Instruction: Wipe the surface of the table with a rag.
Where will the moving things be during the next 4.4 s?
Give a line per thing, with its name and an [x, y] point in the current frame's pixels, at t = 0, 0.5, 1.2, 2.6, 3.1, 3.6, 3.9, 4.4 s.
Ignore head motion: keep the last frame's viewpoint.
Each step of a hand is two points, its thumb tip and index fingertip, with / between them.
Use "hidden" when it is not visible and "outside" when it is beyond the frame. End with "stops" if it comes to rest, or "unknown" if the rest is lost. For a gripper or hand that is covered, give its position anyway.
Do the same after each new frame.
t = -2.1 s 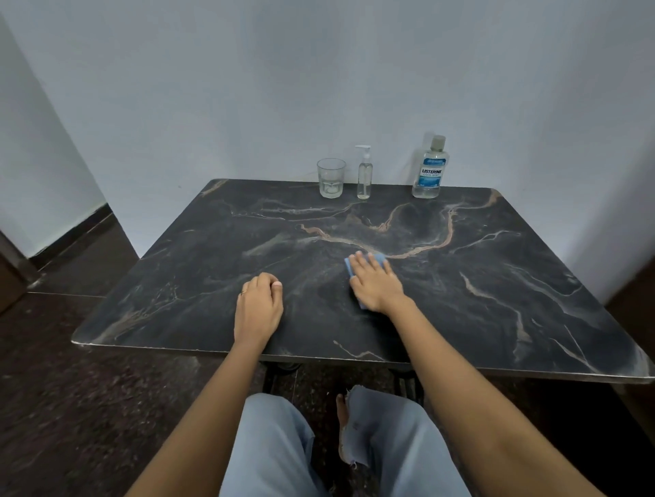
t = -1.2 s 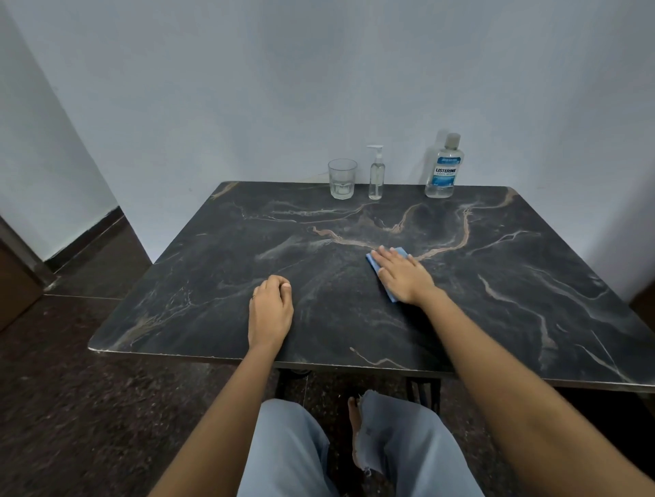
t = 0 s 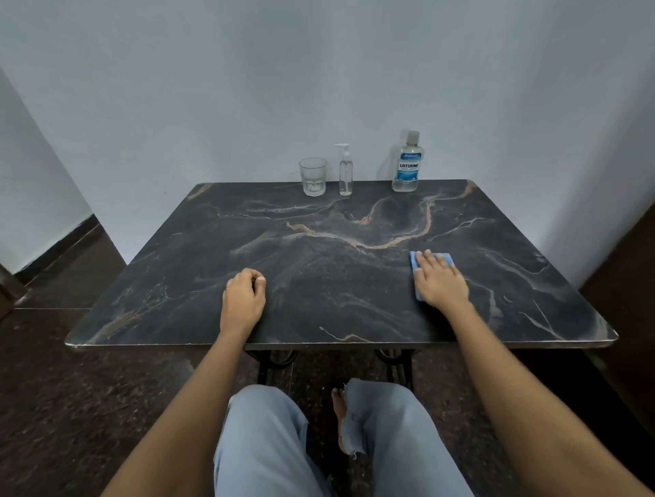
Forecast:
folded blue rag: [433, 274] [382, 305] [310, 312] [304, 311] [268, 263] [393, 252] [324, 302] [223, 277]
left hand: [259, 279]/[262, 283] [264, 283]/[264, 285] [251, 274]/[256, 278] [228, 270]/[238, 271] [202, 277]/[211, 282] [209, 275]/[214, 277] [205, 275]/[212, 276] [187, 275]/[188, 277]
right hand: [414, 268]/[417, 253] [374, 300]/[366, 280] [298, 313]/[281, 295] [285, 321]/[280, 294] [257, 262]/[253, 248] [380, 249]/[384, 237] [309, 305]/[310, 280] [214, 274]/[207, 259]

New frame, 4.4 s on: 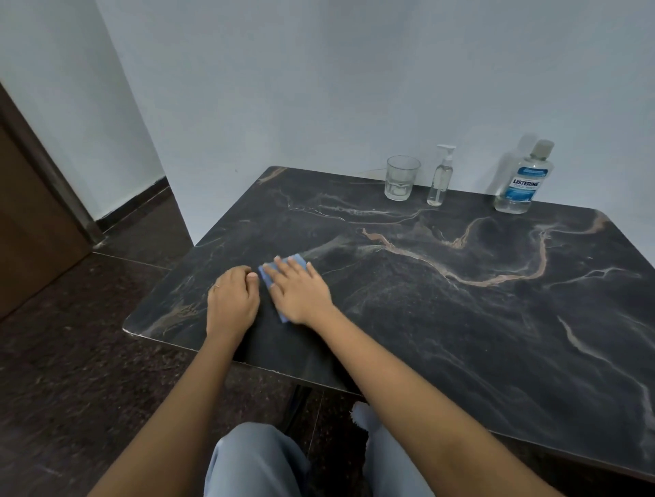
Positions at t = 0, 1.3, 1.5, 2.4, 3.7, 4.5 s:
folded blue rag: [287, 284] [322, 337] [240, 318] [425, 273] [331, 212] [536, 269]
left hand: [250, 276]/[250, 277] [227, 277]/[224, 281] [185, 273]/[186, 280] [165, 270]/[174, 287] [246, 240]/[242, 241] [371, 271]/[359, 261]
right hand: [278, 279]/[273, 260] [308, 351]/[300, 312] [224, 325]/[216, 300] [405, 273]/[409, 253] [322, 208]/[324, 196] [530, 262]/[533, 249]

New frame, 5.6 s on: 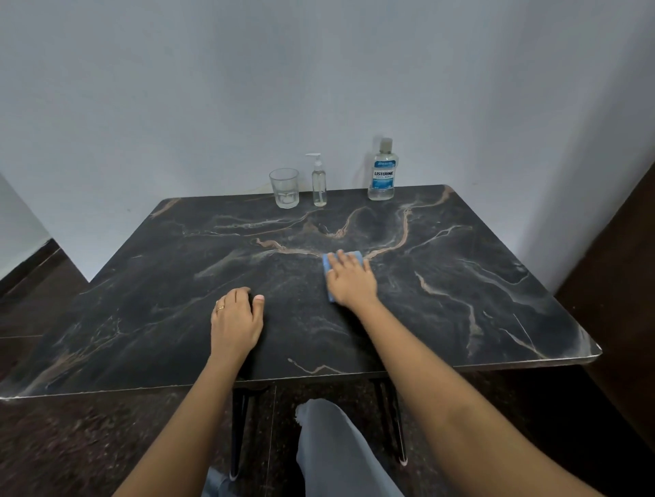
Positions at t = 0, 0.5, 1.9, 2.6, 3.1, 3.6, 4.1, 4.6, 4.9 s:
folded blue rag: [344, 274] [550, 311] [388, 297] [236, 294] [149, 367] [199, 301] [263, 256] [254, 252] [296, 236]
left hand: [257, 297]/[249, 296] [312, 299]/[302, 295] [175, 313]/[175, 317] [119, 307]/[134, 313] [108, 304]/[125, 301] [124, 302]/[134, 312] [155, 297]/[157, 302] [185, 281]/[185, 284] [212, 270]/[211, 274]
right hand: [339, 268]/[339, 252] [540, 301]/[544, 286] [372, 292]/[376, 275] [211, 302]/[209, 281] [145, 386]/[114, 379] [199, 294]/[187, 281] [253, 254]/[250, 241] [245, 264]/[237, 251] [286, 237]/[284, 224]

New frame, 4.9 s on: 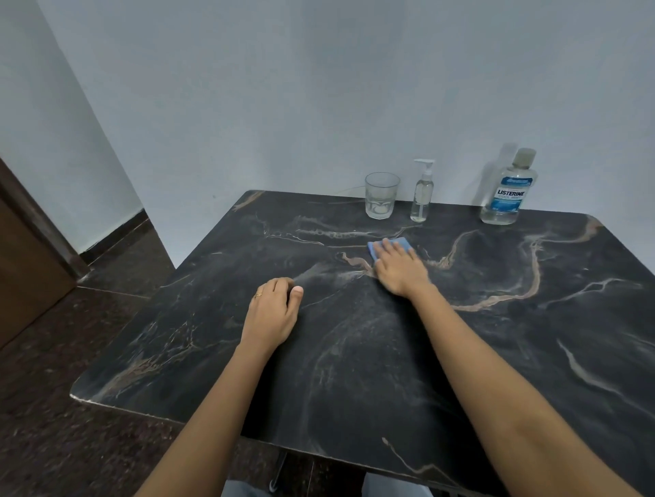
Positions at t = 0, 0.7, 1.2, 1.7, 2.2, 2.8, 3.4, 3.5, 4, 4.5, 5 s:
folded blue rag: [391, 258] [398, 249] [343, 238] [202, 356] [262, 298] [222, 257] [318, 208] [306, 207] [239, 238] [297, 253] [301, 179]
left hand: [295, 288]/[292, 290] [305, 268]/[302, 269] [254, 256]/[256, 264] [162, 277]/[172, 281] [151, 292]/[164, 301] [172, 260]/[180, 276] [240, 241]/[242, 250] [239, 239]/[241, 248] [222, 235]/[217, 238] [243, 218]/[247, 227] [279, 218]/[277, 229]
right hand: [379, 259]/[377, 241] [385, 247]/[380, 234] [328, 239]/[331, 225] [199, 391]/[176, 360] [256, 303]/[249, 284] [217, 259]/[207, 249] [306, 207]/[311, 197] [290, 205]/[294, 196] [236, 247]/[224, 236] [301, 241]/[279, 239] [313, 164]/[307, 162]

